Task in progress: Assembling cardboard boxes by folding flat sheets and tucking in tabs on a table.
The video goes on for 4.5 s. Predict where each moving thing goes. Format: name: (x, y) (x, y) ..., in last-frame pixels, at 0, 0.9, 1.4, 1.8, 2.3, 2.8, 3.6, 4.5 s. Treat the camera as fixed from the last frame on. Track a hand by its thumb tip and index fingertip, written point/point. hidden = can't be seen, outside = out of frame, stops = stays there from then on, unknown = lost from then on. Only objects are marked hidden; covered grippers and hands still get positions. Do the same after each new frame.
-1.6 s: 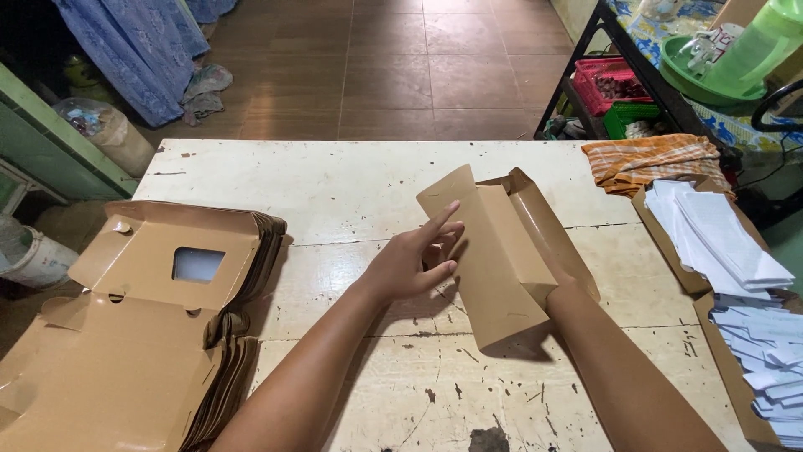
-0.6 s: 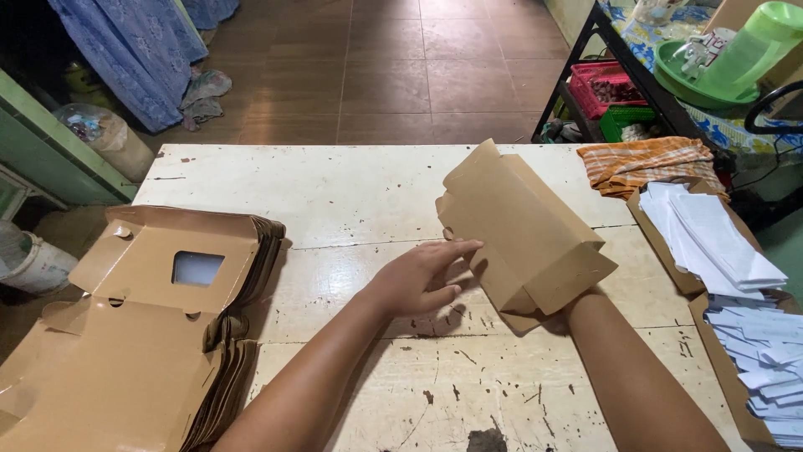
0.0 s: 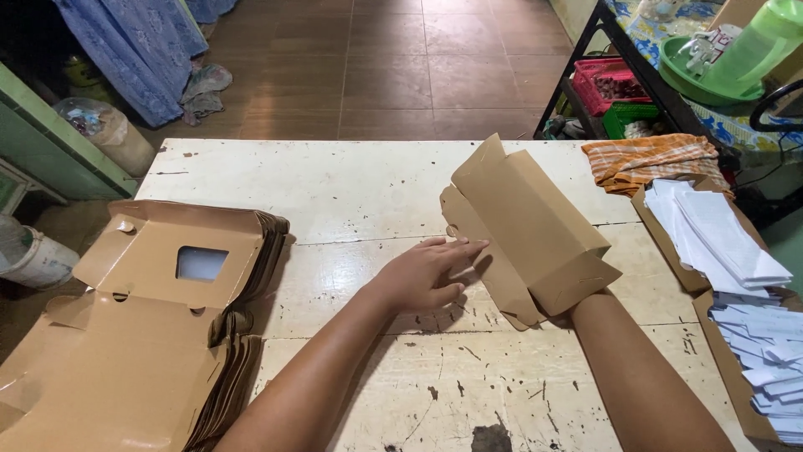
brown cardboard box with window: (527, 232) (479, 290) (474, 306) (481, 260) (482, 253) (470, 239) (466, 239) (455, 233)
left hand: (460, 289)/(487, 242) (339, 195)/(359, 177) (392, 217)/(406, 196) (407, 225)/(410, 215) (393, 223)/(401, 200) (376, 196)/(354, 176) (360, 211)/(319, 180) (457, 283)/(458, 242)
right hand: (456, 299)/(451, 256) (471, 316)/(455, 288) (467, 315)/(461, 296) (458, 304)/(457, 269) (459, 295)/(462, 267) (461, 281)/(465, 258) (463, 278)/(465, 253) (470, 263)/(469, 238)

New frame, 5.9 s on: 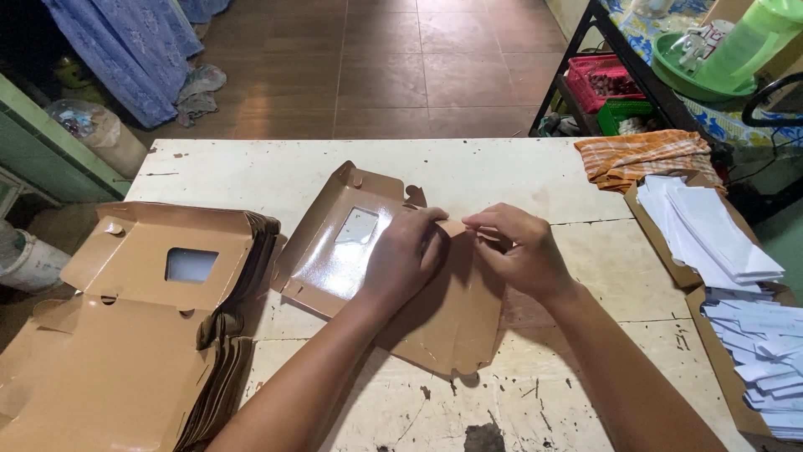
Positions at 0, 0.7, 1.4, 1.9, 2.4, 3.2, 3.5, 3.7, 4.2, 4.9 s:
brown cardboard box with window: (395, 270) (394, 242) (391, 241) (384, 240) (378, 242) (371, 247) (401, 233) (422, 227) (430, 211) (430, 201)
left hand: (441, 238)/(447, 214) (433, 230)/(450, 223) (448, 243)/(461, 238) (444, 232)/(451, 225) (445, 235)/(451, 223) (447, 244)/(454, 221) (460, 257)/(465, 226) (459, 345)/(483, 277) (448, 283)/(450, 274) (437, 234)/(446, 228)
right hand: (469, 237)/(461, 224) (504, 220)/(489, 246) (465, 239)/(488, 252) (496, 207)/(467, 190) (468, 237)/(443, 205) (443, 247)/(447, 220) (492, 214)/(487, 203) (508, 206)/(508, 196) (521, 191)/(520, 185) (481, 241)/(493, 242)

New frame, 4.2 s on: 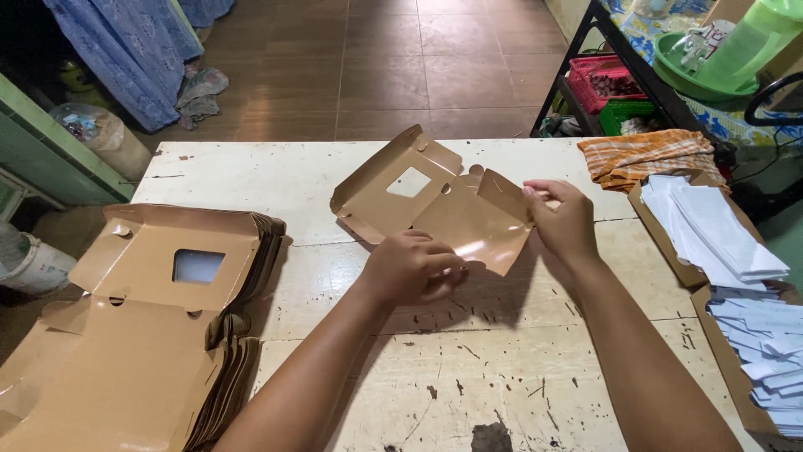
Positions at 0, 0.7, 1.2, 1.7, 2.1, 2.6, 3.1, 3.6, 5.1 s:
brown cardboard box with window: (435, 211) (436, 202) (437, 205) (433, 203) (432, 202) (433, 203) (415, 186) (408, 167) (514, 226)
left hand: (453, 283)/(455, 274) (442, 234)/(452, 228) (458, 246)/(465, 241) (452, 241)/(463, 240) (450, 238)/(461, 235) (459, 242)/(464, 222) (452, 248)/(454, 210) (362, 200)/(409, 184) (441, 233)/(455, 199)
right hand: (526, 191)/(525, 185) (486, 241)/(499, 242) (468, 244)/(490, 226) (466, 240)/(484, 226) (467, 238)/(481, 220) (465, 234)/(469, 190) (472, 236)/(476, 227) (476, 235)/(485, 232) (464, 243)/(455, 243)

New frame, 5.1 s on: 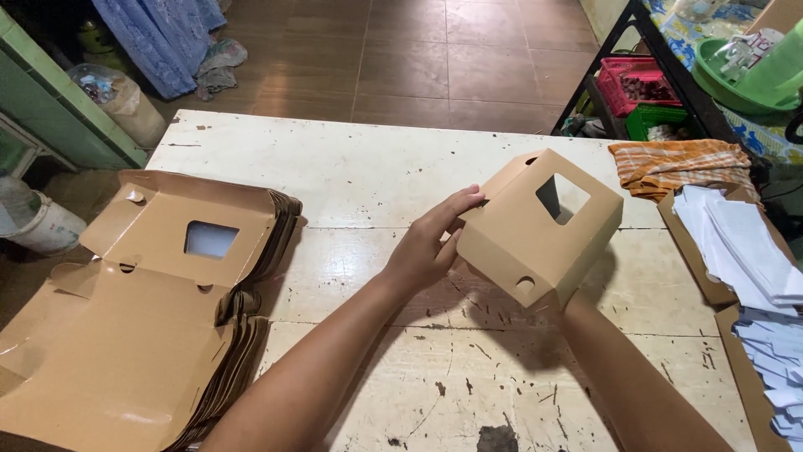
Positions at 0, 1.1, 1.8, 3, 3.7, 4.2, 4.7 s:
brown cardboard box with window: (540, 229) (487, 180) (500, 185) (465, 192) (432, 183) stops
left hand: (464, 229)/(482, 195) (447, 207)/(456, 248) (460, 218)/(454, 261) (367, 180)/(389, 168) (475, 244)/(466, 222) (475, 244)/(467, 241) (475, 244)/(467, 240)
right hand: (484, 241)/(474, 240) (477, 247)/(470, 237) (482, 248)/(480, 247) (555, 191)/(527, 198) (491, 225)/(481, 209) (480, 231)/(481, 214) (481, 230)/(481, 219)

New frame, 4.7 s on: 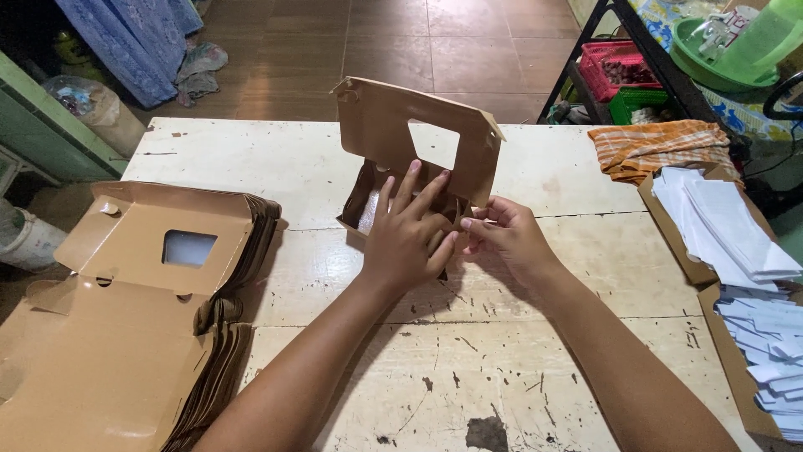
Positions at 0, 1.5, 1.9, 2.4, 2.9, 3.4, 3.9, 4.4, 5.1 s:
brown cardboard box with window: (414, 173) (453, 178) (421, 191) (404, 184) (402, 184) (411, 172) (404, 188) (442, 200) (472, 210)
left hand: (455, 235)/(448, 232) (467, 275)/(465, 261) (471, 252)/(444, 216) (466, 235)/(446, 233) (454, 223)/(454, 228) (451, 214)/(449, 222) (453, 226)/(464, 225) (413, 212)/(420, 188) (416, 187)/(399, 190)
right hand: (461, 221)/(461, 210) (531, 194)/(515, 193) (489, 205)/(491, 208) (469, 221)/(471, 216) (469, 215)/(471, 214) (458, 230)/(465, 220) (459, 228)/(470, 219) (493, 210)/(520, 191) (513, 200)/(543, 160)

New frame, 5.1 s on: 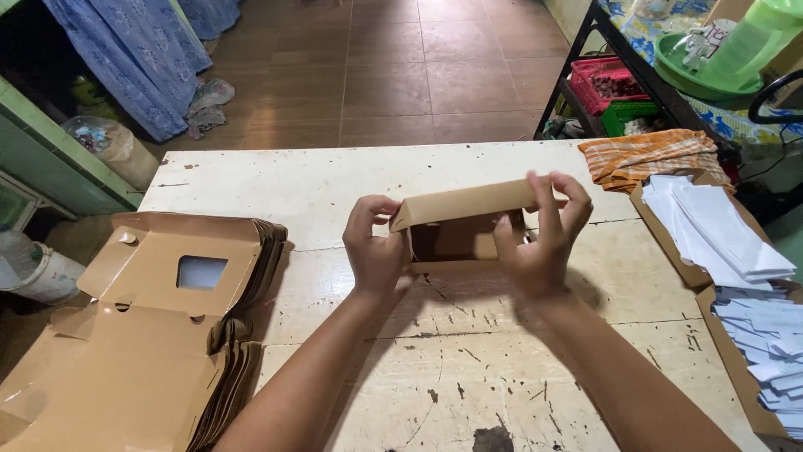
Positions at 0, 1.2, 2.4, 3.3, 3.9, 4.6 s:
brown cardboard box with window: (467, 226) (502, 201) (500, 202) (507, 210) (511, 216) (464, 219)
left hand: (413, 206)/(397, 210) (443, 232)/(445, 221) (448, 240)/(443, 234) (449, 241)/(449, 232) (468, 254)/(458, 228) (415, 212)/(410, 197)
right hand: (505, 215)/(530, 176) (474, 227)/(474, 237) (457, 232)/(455, 242) (462, 233)/(463, 242) (478, 231)/(480, 247) (493, 214)/(492, 195)

